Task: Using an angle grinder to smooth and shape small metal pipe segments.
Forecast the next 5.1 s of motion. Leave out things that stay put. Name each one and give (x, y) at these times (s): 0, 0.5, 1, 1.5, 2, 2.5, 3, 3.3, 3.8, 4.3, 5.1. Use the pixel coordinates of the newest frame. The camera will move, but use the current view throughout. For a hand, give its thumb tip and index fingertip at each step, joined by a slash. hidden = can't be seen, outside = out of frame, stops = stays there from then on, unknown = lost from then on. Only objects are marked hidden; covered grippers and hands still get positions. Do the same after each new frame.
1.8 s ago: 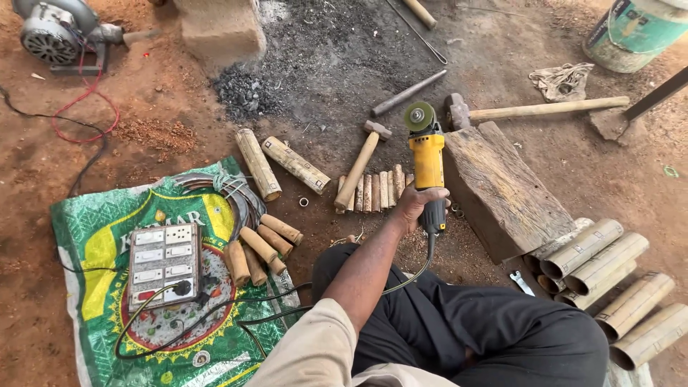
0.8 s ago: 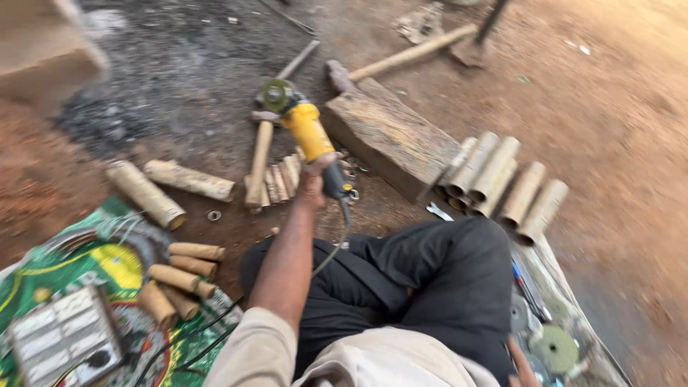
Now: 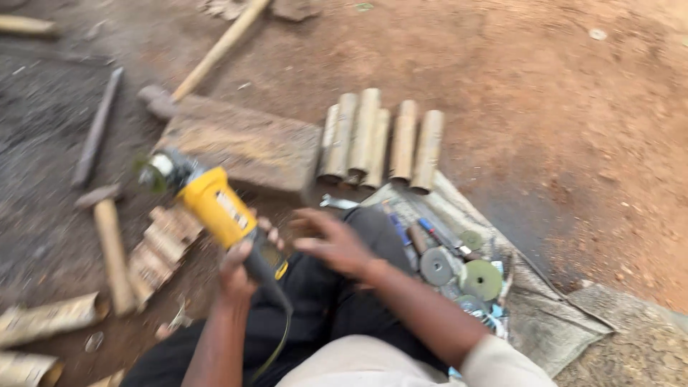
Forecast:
yellow angle grinder: (220, 213) (241, 235) (296, 219) (361, 181) (379, 169) (344, 191) (366, 162) (384, 148) (363, 144) (362, 142) (366, 137)
cream metal pipe with square marks: (48, 318) (48, 318) (48, 318) (48, 318) (48, 318) outside (226, 164) (290, 161) (285, 160) stops
left hand: (241, 247)/(248, 214) (244, 282)/(247, 245) (319, 256)/(310, 241) (331, 273)/(315, 233) outside (66, 304)/(49, 330) (252, 192)/(237, 172) (300, 189)/(284, 169) (294, 188)/(277, 168) stops
right hand: (299, 249)/(295, 216) (256, 265)/(252, 249) (304, 251)/(295, 248) (360, 193)/(345, 181) (383, 166)/(368, 165) (340, 196)/(332, 186) (363, 166)/(354, 161) (377, 168)/(378, 137) (361, 166)/(365, 132) (361, 163)/(368, 132) (367, 160)/(373, 128)

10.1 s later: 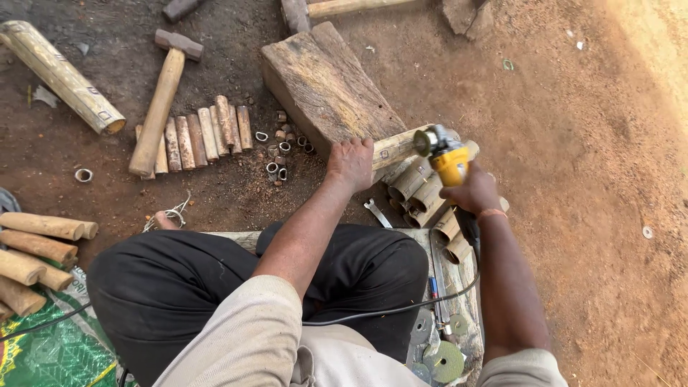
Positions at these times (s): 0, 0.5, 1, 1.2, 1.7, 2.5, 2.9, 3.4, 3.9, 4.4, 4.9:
yellow angle grinder: (453, 174) (458, 172) (456, 172) (456, 171) (458, 172) (458, 172) (458, 172) (458, 170) (459, 171) (476, 188) (468, 182)
right hand: (442, 195)/(464, 173) (450, 194)/(465, 172) (448, 193)/(469, 169) (449, 194)/(471, 169) (448, 194)/(473, 168) (449, 194)/(474, 167) (450, 193)/(475, 165) (452, 193)/(476, 164) (451, 194)/(475, 166) (460, 204)/(485, 181) (454, 200)/(474, 179)

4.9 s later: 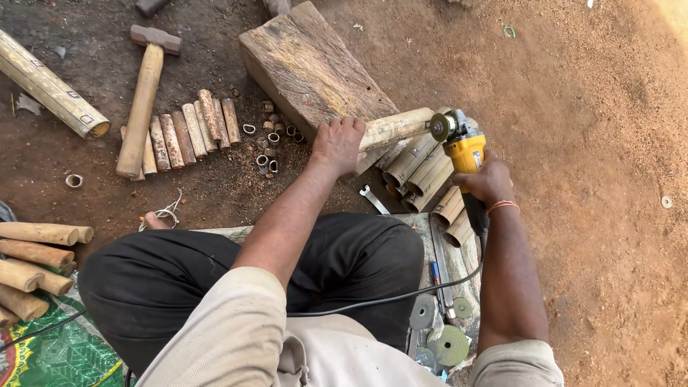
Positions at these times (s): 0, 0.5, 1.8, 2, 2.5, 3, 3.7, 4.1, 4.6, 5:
yellow angle grinder: (467, 163) (465, 162) (465, 157) (464, 157) (464, 156) (464, 154) (466, 156) (477, 153) (458, 157) (451, 155)
cream metal pipe with square marks: (382, 131) (381, 131) (381, 131) (380, 131) (381, 131) (381, 130) (383, 131) (375, 129) (366, 138) (366, 137)
left hand: (353, 156)/(352, 120) (360, 156)/(354, 120) (361, 155)/(351, 128) (361, 156)/(349, 130) (362, 157)/(348, 132) (361, 157)/(349, 131) (362, 155)/(349, 132) (348, 154)/(338, 129) (328, 156)/(337, 129) (329, 157)/(336, 133)
right hand: (453, 183)/(474, 160) (453, 180)/(476, 155) (454, 177)/(479, 151) (454, 177)/(477, 152) (453, 178)/(478, 151) (453, 176)/(479, 145) (455, 177)/(479, 149) (459, 172)/(484, 147) (446, 176)/(465, 152) (442, 177)/(463, 153)

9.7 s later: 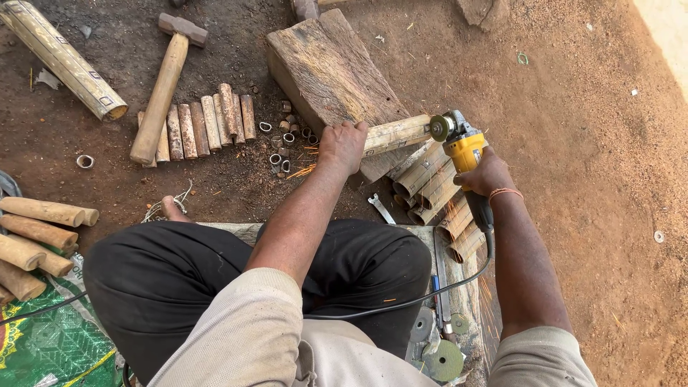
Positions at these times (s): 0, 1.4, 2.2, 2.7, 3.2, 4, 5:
yellow angle grinder: (468, 161) (478, 191) (468, 177) stops
cream metal pipe with square marks: (382, 137) (387, 145) stops
left hand: (345, 158)/(352, 132) (352, 171)/(357, 141) stops
right hand: (458, 182)/(482, 158) (463, 208)/(484, 190) (458, 195)/(479, 170) (458, 194)/(483, 169) stops

